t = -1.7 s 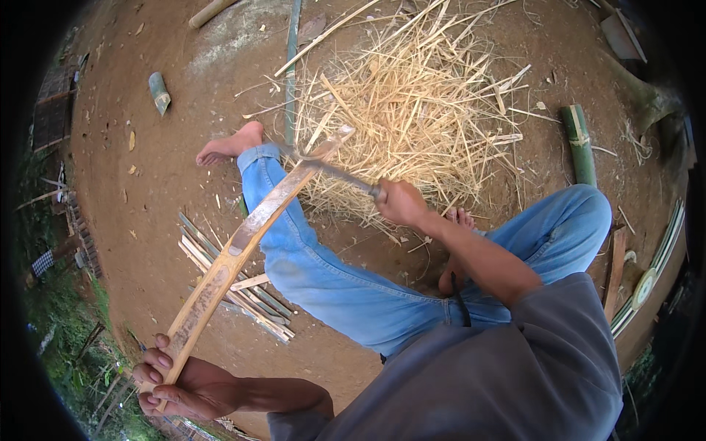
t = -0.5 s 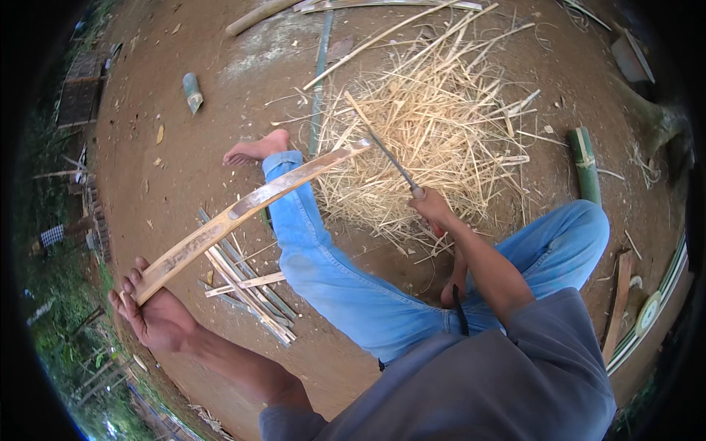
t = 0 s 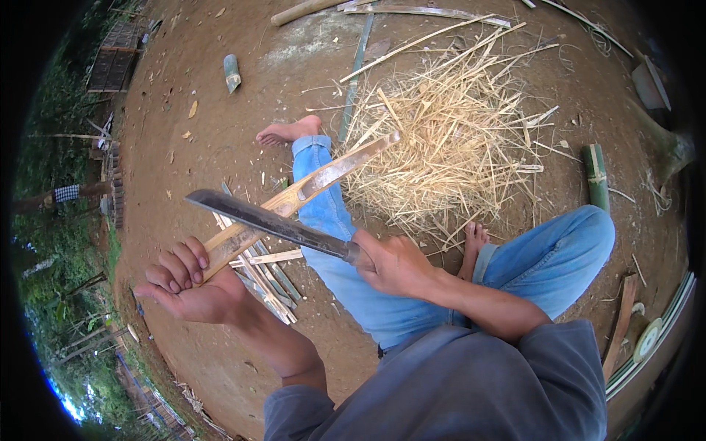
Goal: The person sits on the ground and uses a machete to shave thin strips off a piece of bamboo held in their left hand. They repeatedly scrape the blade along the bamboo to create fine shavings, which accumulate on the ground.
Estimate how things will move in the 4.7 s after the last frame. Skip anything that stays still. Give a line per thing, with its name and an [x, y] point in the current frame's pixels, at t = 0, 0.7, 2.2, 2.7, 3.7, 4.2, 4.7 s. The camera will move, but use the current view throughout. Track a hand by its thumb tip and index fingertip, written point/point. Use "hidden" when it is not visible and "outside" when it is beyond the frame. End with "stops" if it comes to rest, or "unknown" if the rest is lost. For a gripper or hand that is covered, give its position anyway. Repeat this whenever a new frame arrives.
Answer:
machete: [292, 232] [322, 215] [325, 223] [329, 212] [376, 172] [367, 159] [396, 147]
long flat bamboo strip: [298, 194] [310, 202] [323, 204] [319, 209] [302, 198] [276, 178] [262, 158]
left hand: [133, 292]/[175, 291] [146, 319]/[194, 316] [159, 342]/[208, 338] [163, 344]/[211, 340] [134, 313]/[179, 310] [94, 255]/[135, 251] [80, 199]/[115, 204]
right hand: [370, 254]/[368, 233] [390, 258]/[387, 237] [399, 253]/[399, 240] [399, 250]/[399, 239] [409, 210]/[408, 204] [405, 202]/[404, 194] [410, 185]/[411, 182]

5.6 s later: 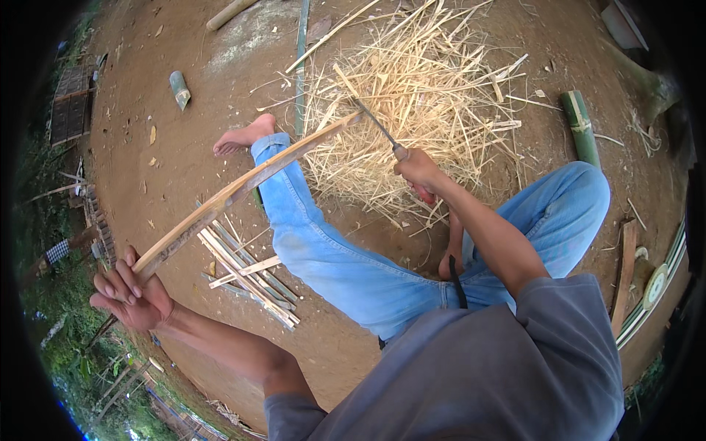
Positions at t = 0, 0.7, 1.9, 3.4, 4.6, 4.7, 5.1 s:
machete: [382, 129] [284, 215] [368, 135] [355, 135] [348, 141] [373, 135] [367, 143]
long flat bamboo strip: [226, 195] [242, 225] [223, 208] [210, 200] [209, 210] stops
left hand: [88, 297]/[115, 301] [118, 341]/[142, 334] [109, 310]/[124, 301] [99, 284]/[118, 285] [112, 292]/[126, 288] [110, 289]/[124, 285] [109, 281]/[122, 280]
right hand: [397, 167]/[404, 174] [365, 233]/[366, 224] [381, 168]/[387, 178] [382, 169]/[383, 166] [389, 172]/[391, 167] [393, 164]/[397, 161] [399, 175]/[401, 170]

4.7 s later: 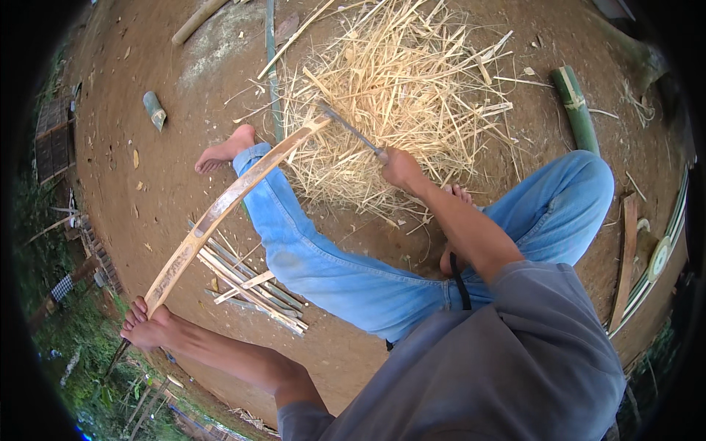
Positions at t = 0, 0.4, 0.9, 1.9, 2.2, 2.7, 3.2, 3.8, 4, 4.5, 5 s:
machete: [356, 135] [352, 143] [282, 193] [338, 141] [359, 133] [361, 129] [323, 153] [354, 128] [254, 202] [360, 132] [308, 157]
long flat bamboo strip: [199, 234] [195, 236] [211, 236] [203, 234] [193, 224] [191, 216] [197, 228] [182, 221] [187, 219] [190, 213] [186, 217]
left hand: [119, 334]/[131, 328] [117, 325]/[129, 322] [128, 345]/[142, 345] [119, 339]/[131, 335] [109, 316]/[121, 321] [107, 314]/[117, 313] [118, 331]/[124, 330] [98, 329]/[103, 312] [92, 341]/[90, 314] [94, 335]/[96, 309] [96, 331]/[107, 305]
right hand: [381, 162]/[385, 158] [389, 173]/[390, 168] [349, 215]/[347, 207] [375, 169]/[379, 166] [389, 160]/[392, 157] [377, 161]/[384, 172] [366, 189]/[365, 181] [380, 158]/[382, 162] [333, 216]/[328, 209] [380, 167]/[380, 164] [358, 193]/[355, 188]

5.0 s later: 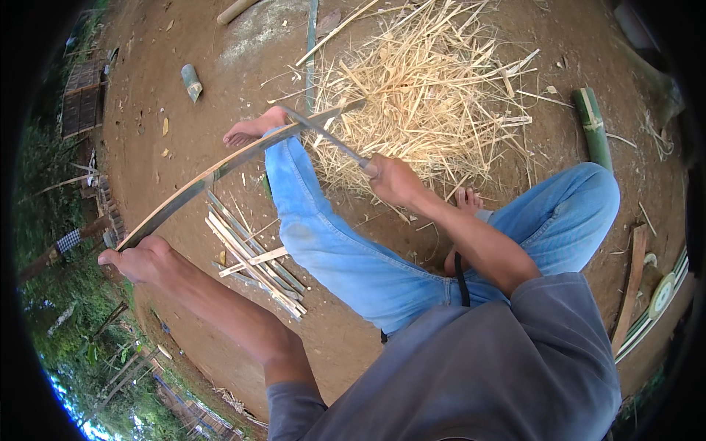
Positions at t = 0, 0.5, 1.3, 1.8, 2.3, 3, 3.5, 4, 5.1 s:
machete: [333, 140] [327, 145] [363, 129] [391, 125] [359, 131] [276, 184] [393, 135] [310, 172] [373, 146]
long flat bamboo strip: [210, 176] [205, 189] [218, 192] [215, 185] [222, 185] [218, 193] [227, 194] [249, 208] [239, 204]
left hand: [99, 264]/[115, 244] [106, 268]/[124, 253] [112, 262]/[132, 260] [111, 253]/[124, 254] [106, 258]/[127, 269] [106, 268]/[127, 284] [126, 283]/[122, 271] [140, 330]/[147, 310] [115, 312]/[125, 300]
right hand: [376, 181]/[374, 176] [381, 172]/[381, 167] [391, 162]/[391, 159] [406, 152]/[409, 153] [384, 173]/[385, 170] [357, 204]/[355, 197] [414, 167]/[416, 167] [366, 215]/[367, 206] [391, 184]/[396, 184]

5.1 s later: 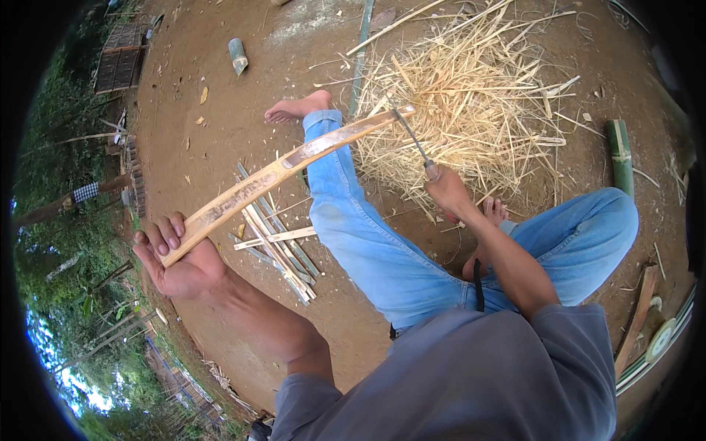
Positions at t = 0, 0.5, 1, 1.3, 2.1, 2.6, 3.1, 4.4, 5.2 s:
machete: [415, 141] [302, 203] [318, 193] [316, 206] [374, 172] [395, 155] [375, 159] [392, 138] [328, 196]
long flat bamboo strip: [285, 165] [304, 179] [312, 190] [326, 192] [335, 196] [333, 197] [314, 197] [300, 170] [308, 188]
left hand: [130, 247]/[144, 236] [140, 294]/[169, 279] [159, 327]/[186, 303] [169, 344]/[194, 316] [188, 364]/[208, 331] [183, 363]/[202, 332] [170, 338]/[191, 316] [139, 283]/[164, 273] [157, 307]/[183, 300]
right hand: [427, 180]/[431, 182] [385, 234]/[377, 213] [397, 243]/[394, 226] [403, 241]/[400, 226] [425, 233]/[426, 221] [428, 216]/[430, 208] [427, 190]/[429, 188] [408, 191]/[418, 188] [403, 226]/[399, 212]

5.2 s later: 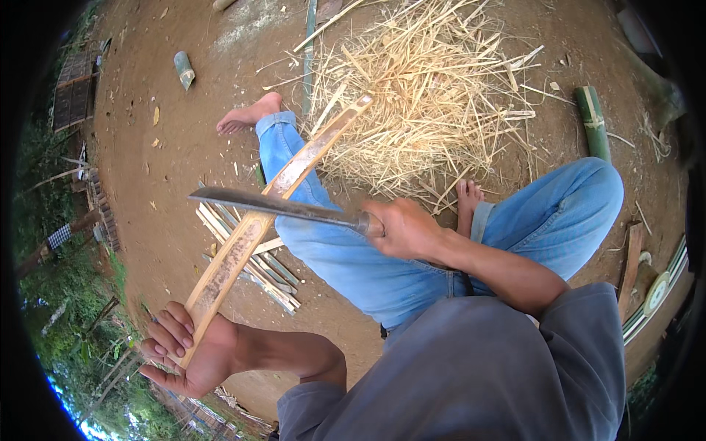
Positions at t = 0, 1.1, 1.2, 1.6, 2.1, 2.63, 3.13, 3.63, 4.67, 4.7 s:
machete: [289, 208] [282, 235] [280, 235] [289, 243] [280, 277] [281, 270] [282, 251] [279, 242] stops
long flat bamboo strip: [265, 207] [274, 221] [272, 222] [277, 231] [290, 229] [298, 235] [298, 234] stops
left hand: [142, 367]/[163, 356] [171, 383]/[188, 366] [172, 383]/[190, 366] [180, 385]/[199, 371] [192, 396]/[212, 383] [203, 402]/[225, 392] [198, 398]/[220, 389] [199, 396]/[220, 385] [209, 402]/[227, 390] [209, 401]/[226, 389]
right hand: [374, 227]/[368, 213] [372, 247]/[364, 229] [373, 251]/[366, 235] [379, 247]/[374, 234] [375, 258]/[372, 241] [385, 266]/[374, 251] [383, 264]/[376, 246] [378, 252]/[370, 237] stops

